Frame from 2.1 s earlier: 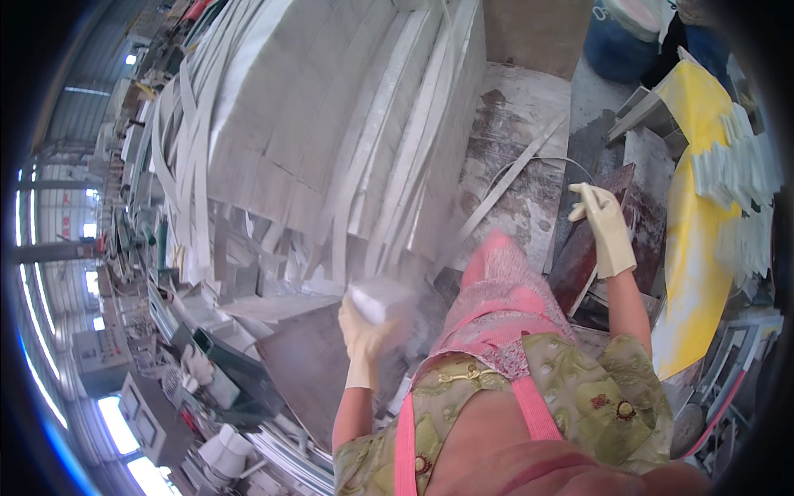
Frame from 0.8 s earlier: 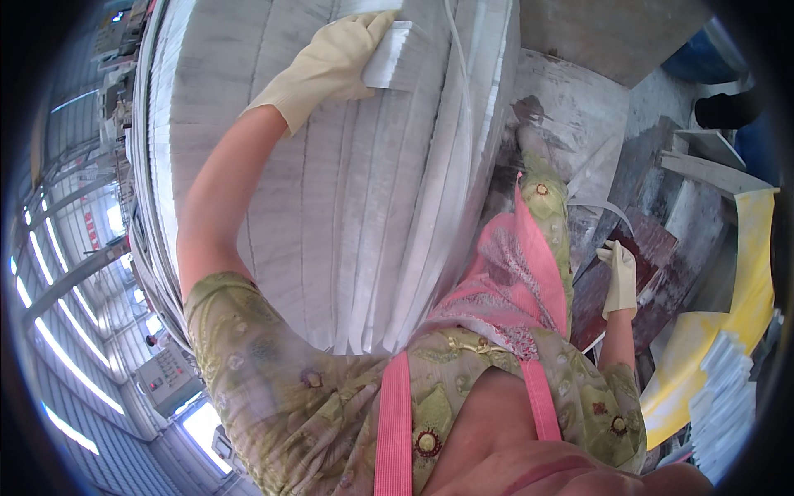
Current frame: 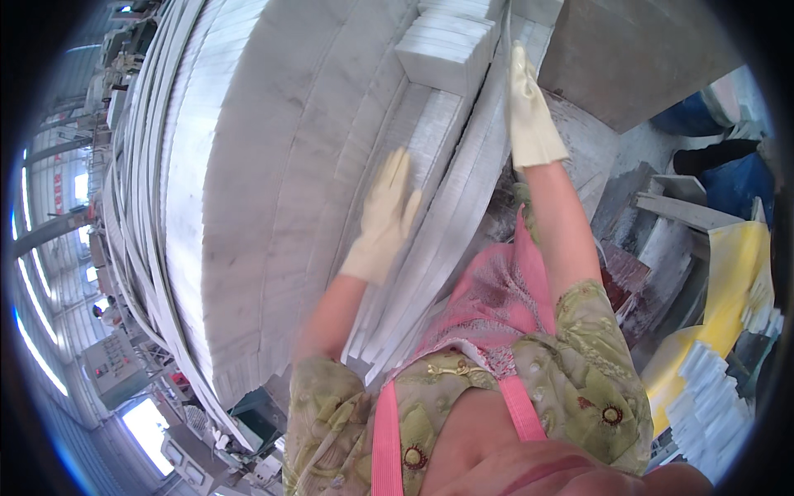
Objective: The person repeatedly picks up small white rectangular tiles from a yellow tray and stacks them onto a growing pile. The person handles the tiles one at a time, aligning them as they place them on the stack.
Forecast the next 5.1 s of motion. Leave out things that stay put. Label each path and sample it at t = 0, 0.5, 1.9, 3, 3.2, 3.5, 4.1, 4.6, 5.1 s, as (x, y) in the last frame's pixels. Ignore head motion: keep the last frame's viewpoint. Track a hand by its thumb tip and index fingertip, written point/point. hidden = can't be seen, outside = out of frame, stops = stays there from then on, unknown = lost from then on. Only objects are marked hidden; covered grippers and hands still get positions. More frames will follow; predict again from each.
long thin white strip: (486, 112) (521, 138) (525, 136) (490, 123) (489, 125) (492, 128) (478, 142) stops
left hand: (418, 185)/(410, 148) (421, 207)/(410, 173) (425, 199)/(415, 168) (421, 205)/(412, 174) (421, 203)/(412, 172) (420, 206)/(411, 175) (417, 199)/(403, 169) (405, 247)/(393, 217) (401, 257)/(391, 226)
right hand: (529, 57)/(515, 48) (496, 30)/(492, 36) outside (569, 6)/outside (590, 25)/outside outside (589, 288)/(592, 281) (492, 80)/(503, 23) (470, 25)/outside

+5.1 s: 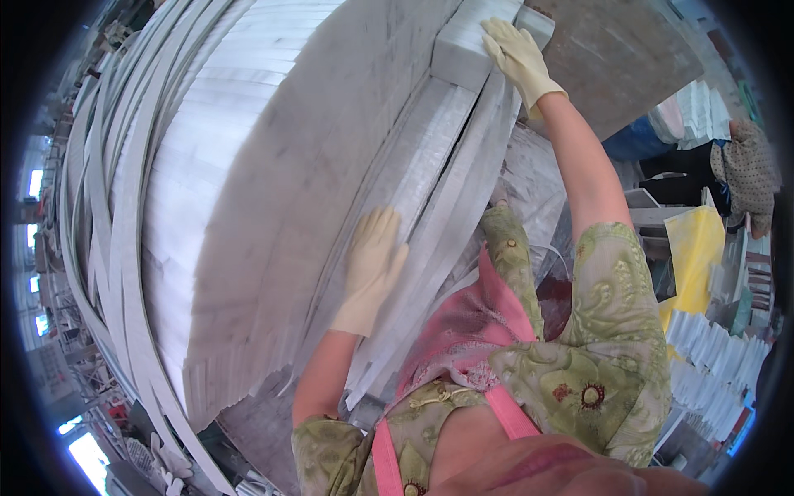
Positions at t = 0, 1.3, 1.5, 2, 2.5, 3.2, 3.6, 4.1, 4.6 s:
left hand: (404, 246)/(395, 212) (408, 218)/(406, 196) (412, 216)/(406, 187) (398, 213)/(393, 181) (550, 439)/(538, 438) (594, 480)/(592, 472) (603, 472)/(603, 464) (625, 470)/(625, 463) (630, 475)/(631, 467)
right hand: (486, 40)/(486, 21) (538, 388)/(533, 387) (536, 408)/(530, 408) (524, 440)/(520, 436) (538, 448)/(532, 445) (533, 474)/(537, 470) (577, 481)/(574, 479) (621, 462)/(636, 463) (629, 460)/(640, 455)

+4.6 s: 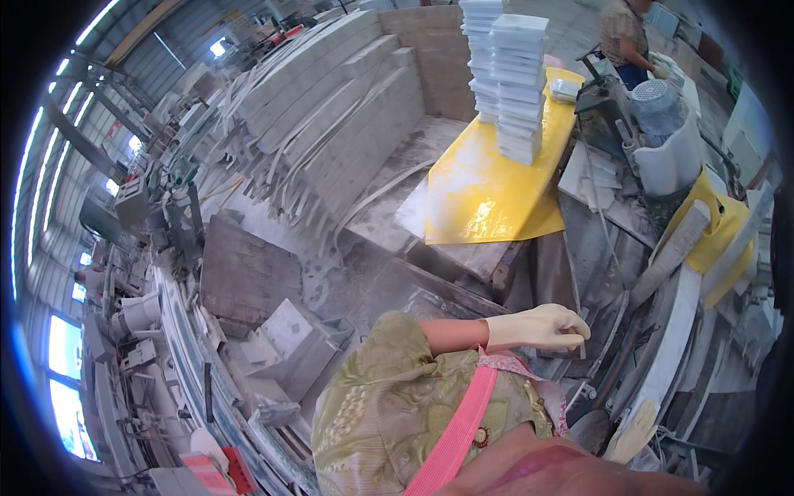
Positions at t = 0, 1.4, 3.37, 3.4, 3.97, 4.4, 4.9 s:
stack of white tiles: hidden (467, 219) (470, 203) (471, 203) (465, 201) stops
left hand: (576, 340)/(582, 334) (483, 214)/(462, 199) (475, 208)/(469, 203) (475, 208)/(469, 202) (471, 206)/(465, 200) stops
right hand: (630, 420)/(650, 403) (458, 243)/(468, 223) (633, 376)/(655, 376) (633, 377)/(655, 376) (631, 379)/(653, 379) (629, 381)/(650, 383) (626, 383)/(648, 384)

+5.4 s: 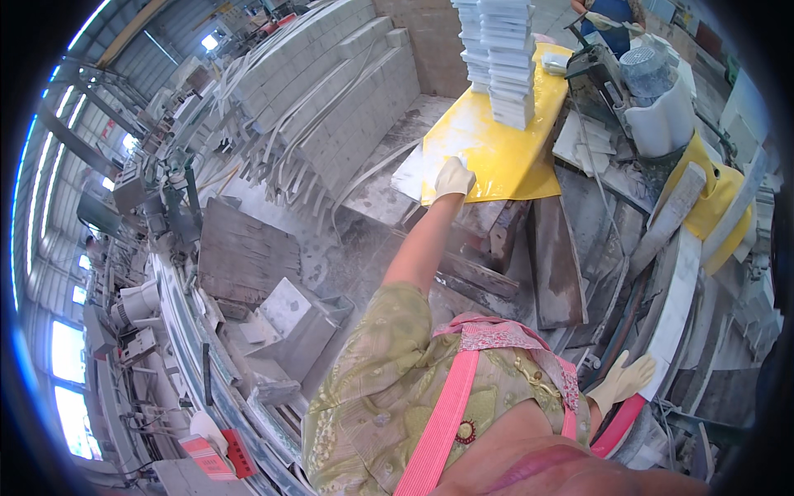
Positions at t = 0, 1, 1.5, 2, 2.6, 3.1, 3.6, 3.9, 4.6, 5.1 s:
stack of white tiles: (459, 164) (456, 165) (452, 167) (453, 166) (448, 181) hidden hidden hidden hidden hidden
stack of white tiles: hidden (665, 339) (667, 339) (552, 195) (452, 169) (455, 159) stops
left hand: (469, 173)/(457, 169) (465, 174)/(454, 170) (465, 177)/(452, 170) (463, 184)/(455, 174) (462, 170)/(441, 164) (466, 169)/(453, 160) (460, 171)/(444, 159) stops
right hand: (630, 352)/(650, 354) (649, 364)/(664, 342) (659, 356)/(672, 335) (569, 194)/(561, 194) (471, 189)/(471, 179) (646, 303)/(657, 299) (643, 338)/(657, 330) (638, 328)/(656, 320) (642, 332)/(660, 325) (638, 342)/(661, 338)

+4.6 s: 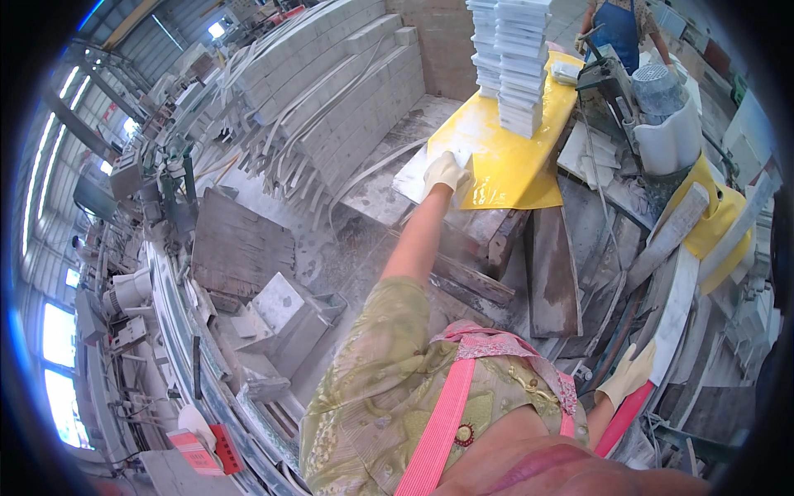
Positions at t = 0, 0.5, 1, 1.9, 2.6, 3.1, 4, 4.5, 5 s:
right hand: (636, 347)/(654, 341) (631, 356)/(653, 353) (631, 360)/(651, 358) (630, 367)/(648, 365) (628, 371)/(644, 371) (624, 375)/(640, 374) (642, 393)/(655, 381) (639, 381)/(661, 350) (672, 347)/(685, 346)

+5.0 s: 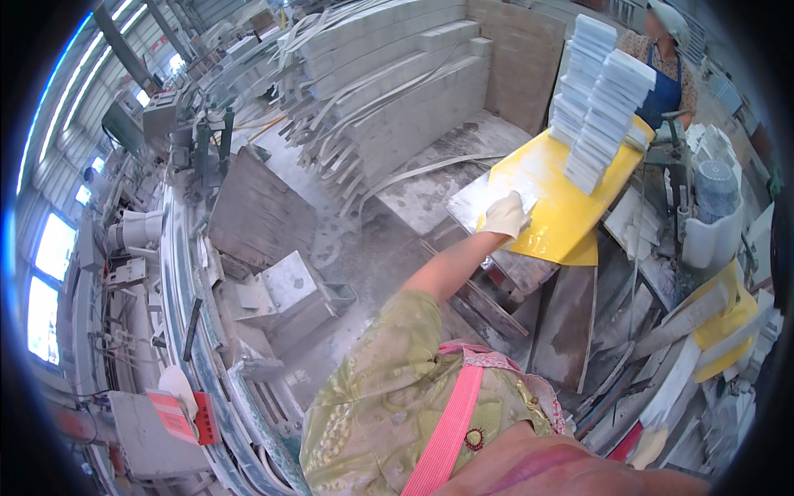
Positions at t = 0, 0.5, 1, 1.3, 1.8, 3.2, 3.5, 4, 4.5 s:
stack of white tiles: (655, 415) (546, 240) (528, 212) (523, 209) (518, 204) (515, 211) (510, 209) (519, 212) (507, 210)
stack of white tiles: hidden hidden hidden hidden hidden (656, 403) (656, 400) (627, 313) (532, 213)
left hand: (523, 217)/(512, 207) (527, 223)/(531, 212) (536, 229)/(517, 199) (535, 223)/(511, 205) (526, 220)/(502, 186) (526, 212)/(509, 186) (519, 209)/(510, 190) (536, 219)/(516, 201) (525, 213)/(519, 195)
right hand: (654, 423)/(665, 425) (553, 234)/(554, 229) (568, 265)/(570, 253) (650, 383)/(660, 382) (640, 380)/(660, 376) (642, 412)/(660, 401) (648, 408)/(663, 394) (635, 318)/(628, 314) (517, 218)/(543, 205)

